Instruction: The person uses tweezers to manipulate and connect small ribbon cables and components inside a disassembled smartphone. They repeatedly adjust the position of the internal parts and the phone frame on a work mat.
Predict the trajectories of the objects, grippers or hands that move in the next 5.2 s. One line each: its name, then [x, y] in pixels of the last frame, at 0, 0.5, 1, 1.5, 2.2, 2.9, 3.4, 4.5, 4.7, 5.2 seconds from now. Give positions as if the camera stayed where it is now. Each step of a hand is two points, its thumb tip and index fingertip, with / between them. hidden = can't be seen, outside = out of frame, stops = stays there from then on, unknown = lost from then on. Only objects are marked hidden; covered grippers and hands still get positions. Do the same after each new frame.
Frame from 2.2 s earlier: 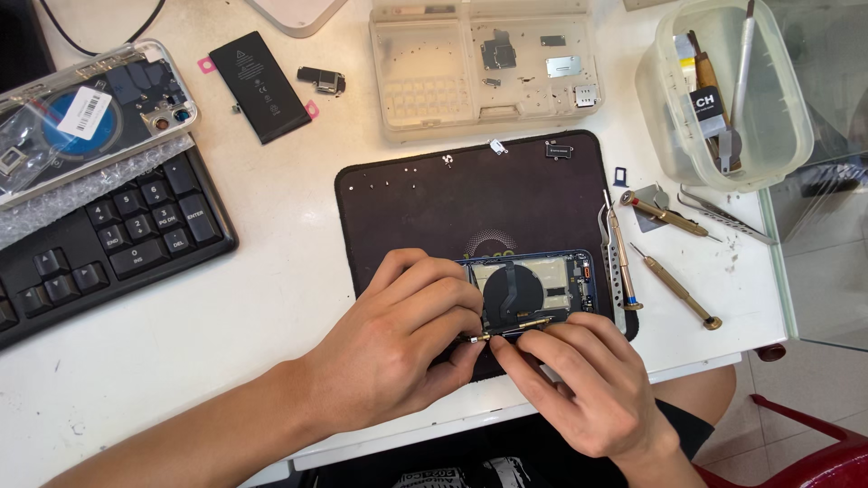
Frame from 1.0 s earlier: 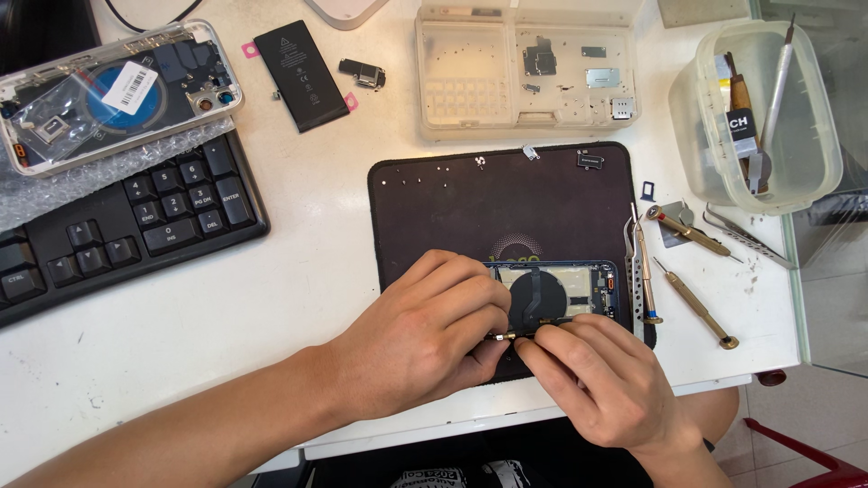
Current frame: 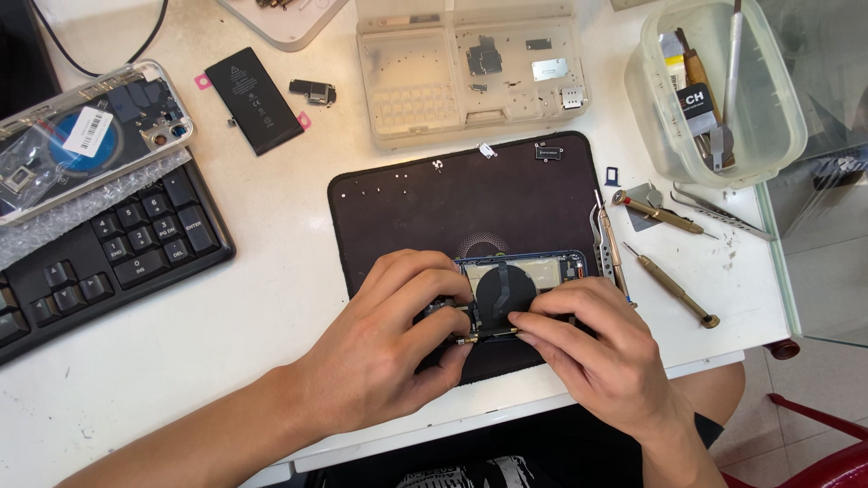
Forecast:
left hand: [466, 356]/[458, 339] [466, 362]/[463, 342] [463, 366]/[459, 340] [446, 380]/[445, 282] [467, 354]/[457, 335] [464, 338]/[448, 325] [468, 364]/[457, 335] [479, 354]/[477, 332] [480, 356]/[482, 335] [486, 348]/[475, 327]
right hand: [521, 339]/[518, 314] [528, 349]/[518, 327] [529, 353]/[520, 332] [518, 344]/[518, 313] [528, 336]/[518, 321] [507, 344]/[502, 319] stops

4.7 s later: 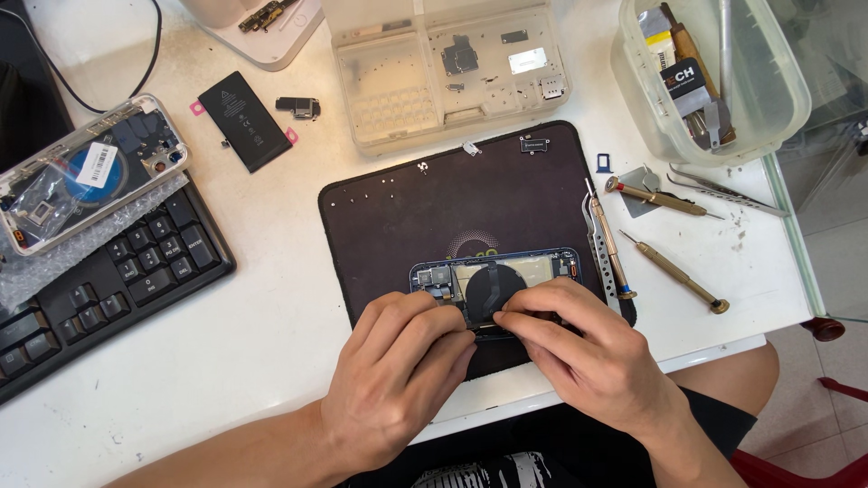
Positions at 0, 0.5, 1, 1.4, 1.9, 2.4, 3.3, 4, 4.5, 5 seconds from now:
left hand: [473, 355]/[471, 334] [480, 347]/[464, 326] [484, 350]/[467, 326] [482, 351]/[468, 330] [477, 357]/[469, 333] [477, 360]/[463, 338] [482, 353]/[467, 339] [481, 352]/[467, 341] [478, 353]/[464, 342] [472, 356]/[455, 348]

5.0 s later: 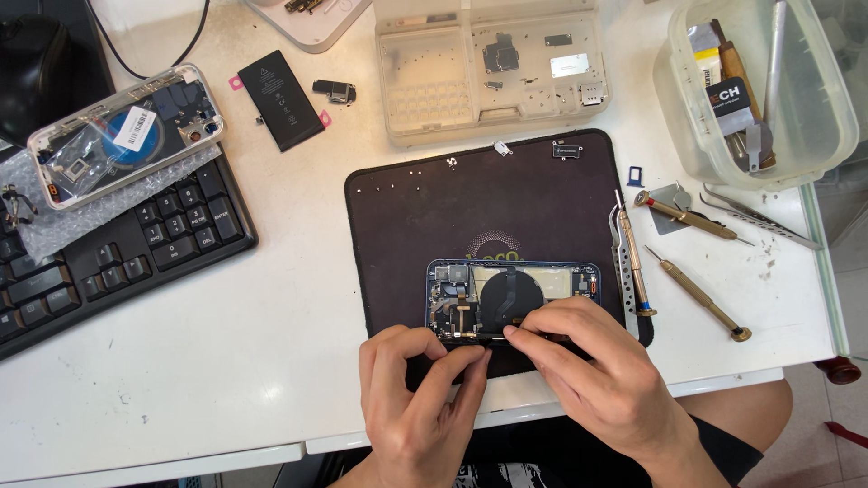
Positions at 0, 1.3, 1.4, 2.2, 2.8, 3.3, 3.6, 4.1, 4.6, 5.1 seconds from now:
left hand: [485, 358]/[470, 349] [486, 383]/[484, 369] [487, 381]/[484, 368] [489, 387]/[485, 373] [485, 373]/[484, 355] [481, 355]/[473, 340] [486, 347]/[472, 336] [483, 355]/[475, 343] [476, 349]/[468, 339] [468, 343]/[450, 311]
right hand: [535, 355]/[515, 326] [531, 359]/[514, 334] [530, 358]/[514, 333] [530, 360]/[519, 339] [513, 361]/[506, 326] [514, 349]/[502, 317] [515, 346]/[501, 316] [531, 349]/[523, 324] [772, 268]/[776, 255] [527, 352]/[526, 318]

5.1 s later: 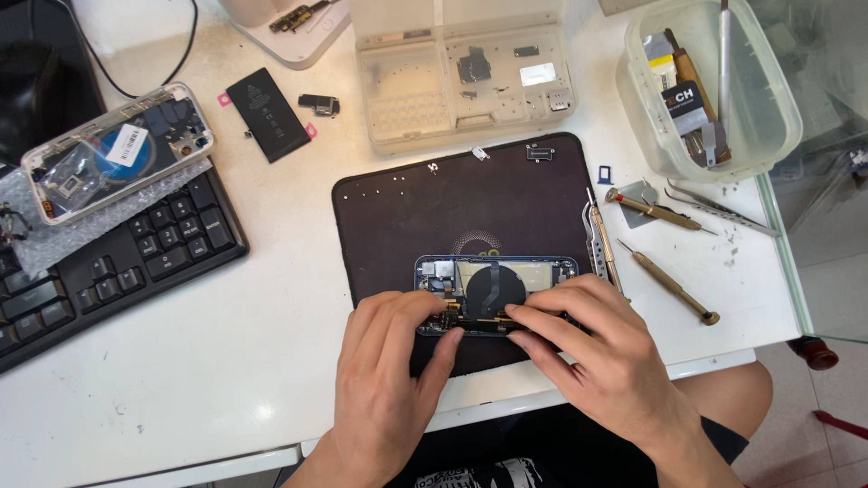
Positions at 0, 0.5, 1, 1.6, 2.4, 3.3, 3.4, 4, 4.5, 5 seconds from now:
opened blue smartphone frame: [496, 294] [499, 293] [496, 288] [494, 299] [464, 316] [472, 324] [472, 325] stops
narrow phone logic board: [484, 323] [481, 317] [479, 310] [472, 316] [472, 316] [459, 296] stops
left hand: [457, 332]/[439, 300] [449, 311]/[444, 288] [448, 310]/[436, 284] [428, 327]/[399, 307] [470, 365]/[417, 289] [445, 338]/[426, 315] [447, 341]/[426, 315] [453, 338]/[432, 316] stops
right hand: [514, 340]/[512, 306] [517, 324]/[507, 302] [518, 328]/[514, 304] [513, 363]/[527, 279] [524, 399]/[538, 350] [506, 289]/[496, 259] [500, 287]/[491, 257] [476, 299]/[477, 261] [478, 293]/[473, 264] [475, 291]/[473, 251]

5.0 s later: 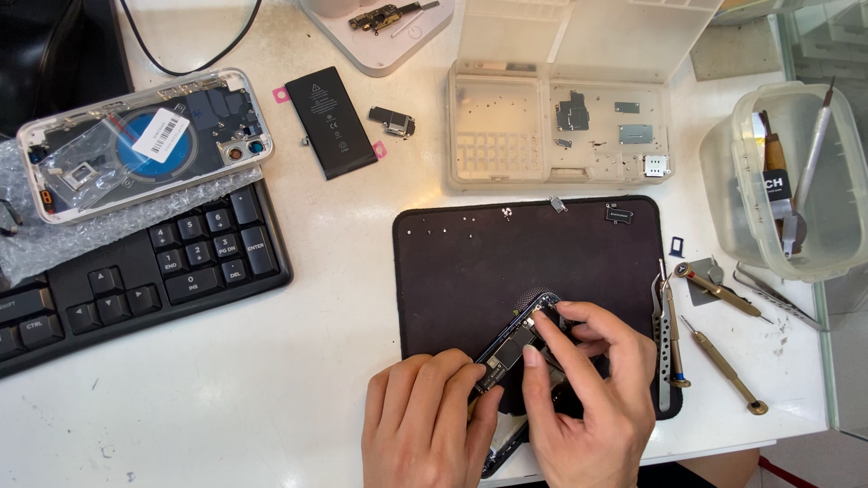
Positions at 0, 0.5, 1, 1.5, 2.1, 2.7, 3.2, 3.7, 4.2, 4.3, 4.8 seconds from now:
right hand: [533, 353]/[542, 313] [538, 351]/[550, 321] [533, 358]/[533, 325] [552, 361]/[522, 329] [565, 350]/[509, 343] [550, 350]/[530, 335] [531, 362]/[525, 346] [525, 357]/[531, 343] [523, 358]/[523, 342] [522, 357]/[522, 341] [546, 353]/[534, 332]

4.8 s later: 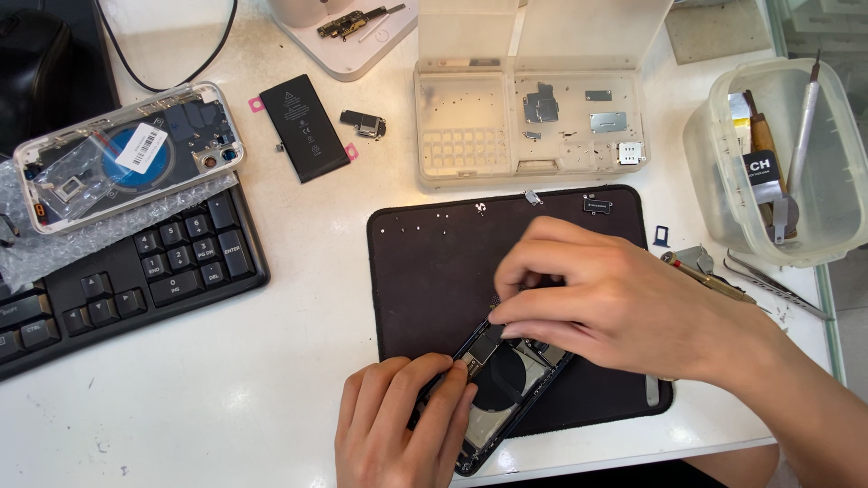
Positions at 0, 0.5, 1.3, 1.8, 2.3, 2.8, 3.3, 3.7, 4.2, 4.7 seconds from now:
curved metal tweezers: [777, 287] [777, 287] [777, 287] [777, 287] [771, 291] [723, 416] [555, 401] [557, 382] [547, 380] [545, 380]
left hand: [466, 395]/[456, 374] [469, 387]/[454, 369] [471, 387]/[457, 366] [471, 392]/[458, 370] [504, 433]/[459, 354] [483, 407]/[475, 369] [471, 407]/[475, 374] [474, 399]/[469, 373] stops
right hand: [513, 340]/[499, 320] [724, 333]/[729, 319] [702, 348]/[718, 324] [755, 340]/[768, 328] [778, 301]/[786, 275] [735, 435]/[723, 389] [570, 405]/[561, 365] [557, 399]/[561, 364] [552, 398]/[555, 361] [550, 403]/[549, 362]

